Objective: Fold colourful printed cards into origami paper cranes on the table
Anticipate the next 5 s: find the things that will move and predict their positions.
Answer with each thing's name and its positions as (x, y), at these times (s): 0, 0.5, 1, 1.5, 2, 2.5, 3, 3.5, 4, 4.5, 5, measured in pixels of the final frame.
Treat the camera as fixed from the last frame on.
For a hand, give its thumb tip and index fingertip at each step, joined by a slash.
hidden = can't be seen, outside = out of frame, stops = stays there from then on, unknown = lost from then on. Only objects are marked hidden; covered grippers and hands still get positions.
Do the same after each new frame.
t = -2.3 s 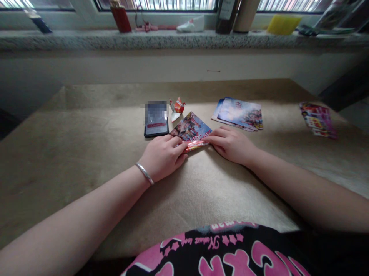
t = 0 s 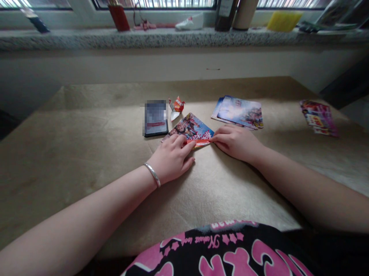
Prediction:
left hand: (195, 159)/(195, 143) (196, 159)/(196, 143) (195, 159)/(199, 144) (194, 159)/(198, 145) (192, 161)/(195, 148) (191, 162)/(196, 150) stops
right hand: (215, 142)/(211, 143) (220, 140)/(216, 141) (215, 144)/(211, 142) (210, 146)/(206, 146) (209, 149)/(199, 147) (209, 150)/(198, 149) (214, 148)/(204, 148) (221, 143)/(211, 146) (229, 139)/(219, 143) (232, 138)/(224, 143) (233, 136)/(226, 141)

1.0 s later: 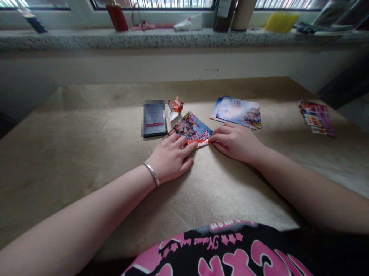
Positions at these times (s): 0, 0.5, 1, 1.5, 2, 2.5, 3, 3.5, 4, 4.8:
left hand: (194, 159)/(197, 144) (193, 159)/(196, 146) (190, 161)/(194, 149) (190, 163)/(194, 150) (189, 162)/(194, 151) (189, 162)/(193, 152) (188, 163)/(192, 153) (188, 162)/(192, 153) (189, 162)/(193, 152) (190, 162)/(195, 151)
right hand: (214, 144)/(209, 142) (208, 146)/(204, 146) (207, 149)/(198, 148) (207, 151)/(196, 149) (213, 148)/(202, 149) (220, 144)/(209, 146) (228, 139)/(217, 143) (230, 139)/(223, 143) (231, 136)/(225, 141) (211, 148)/(202, 151)

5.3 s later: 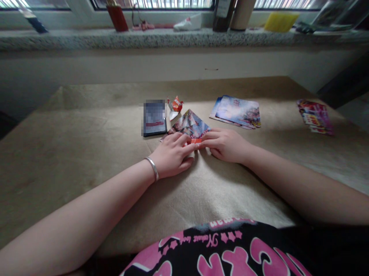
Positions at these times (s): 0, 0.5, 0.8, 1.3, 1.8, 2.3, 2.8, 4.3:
left hand: (194, 159)/(199, 147) (190, 156)/(195, 148) (186, 157)/(192, 150) (176, 157)/(186, 157) (174, 156)/(181, 160) (174, 156)/(181, 160) (179, 155)/(186, 158) (182, 154)/(190, 153)
right hand: (210, 148)/(198, 149) (210, 147)/(198, 150) (210, 147)/(198, 150) (211, 147)/(199, 150) (210, 147)/(200, 150) (208, 151)/(197, 151) (207, 151)/(195, 150) (230, 136)/(225, 141)

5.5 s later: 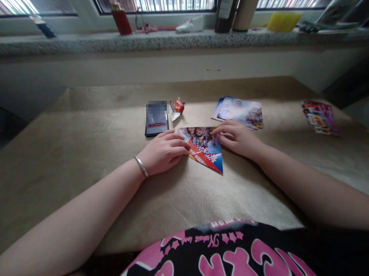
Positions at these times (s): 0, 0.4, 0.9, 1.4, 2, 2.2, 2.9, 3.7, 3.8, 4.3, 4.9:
folded colourful printed card: (204, 144) (198, 143) (196, 143) (199, 142) (202, 141) (203, 141) (207, 138) (208, 137) stops
left hand: (183, 154)/(189, 156) (180, 145)/(185, 141) (187, 156)/(193, 143) (187, 152)/(195, 145) (187, 156)/(191, 151) (187, 156)/(192, 153) (188, 154)/(188, 153) (187, 157)/(195, 151) stops
right hand: (218, 136)/(212, 138) (221, 140)/(209, 140) (214, 144)/(209, 144) (214, 156)/(214, 158) (220, 154)/(219, 159) (220, 156)/(219, 159) (214, 142)/(214, 144) (213, 138)/(223, 142) (213, 138)/(226, 140) (213, 138)/(223, 140) (215, 134)/(221, 137)

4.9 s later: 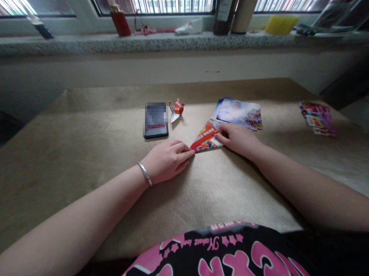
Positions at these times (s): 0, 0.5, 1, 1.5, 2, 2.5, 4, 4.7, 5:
folded colourful printed card: (209, 137) (205, 136) (203, 136) (203, 136) (203, 136) (202, 136) (208, 128) stops
right hand: (216, 136)/(221, 139) (207, 145)/(203, 143) (203, 143)/(206, 144) (202, 144)/(207, 144) (202, 144)/(207, 143) (203, 144)/(208, 143) (195, 148)/(200, 148) stops

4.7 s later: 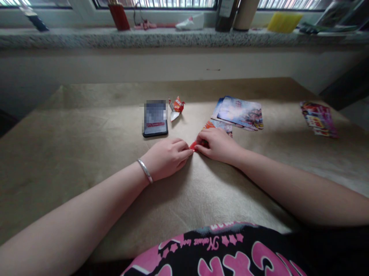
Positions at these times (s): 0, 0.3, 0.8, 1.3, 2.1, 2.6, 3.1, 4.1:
left hand: (189, 157)/(192, 155) (188, 157)/(192, 154) (181, 157)/(191, 157) (177, 157)/(187, 159) (183, 157)/(190, 156) (181, 155)/(186, 158) (181, 156)/(188, 158) (188, 158)/(191, 155)

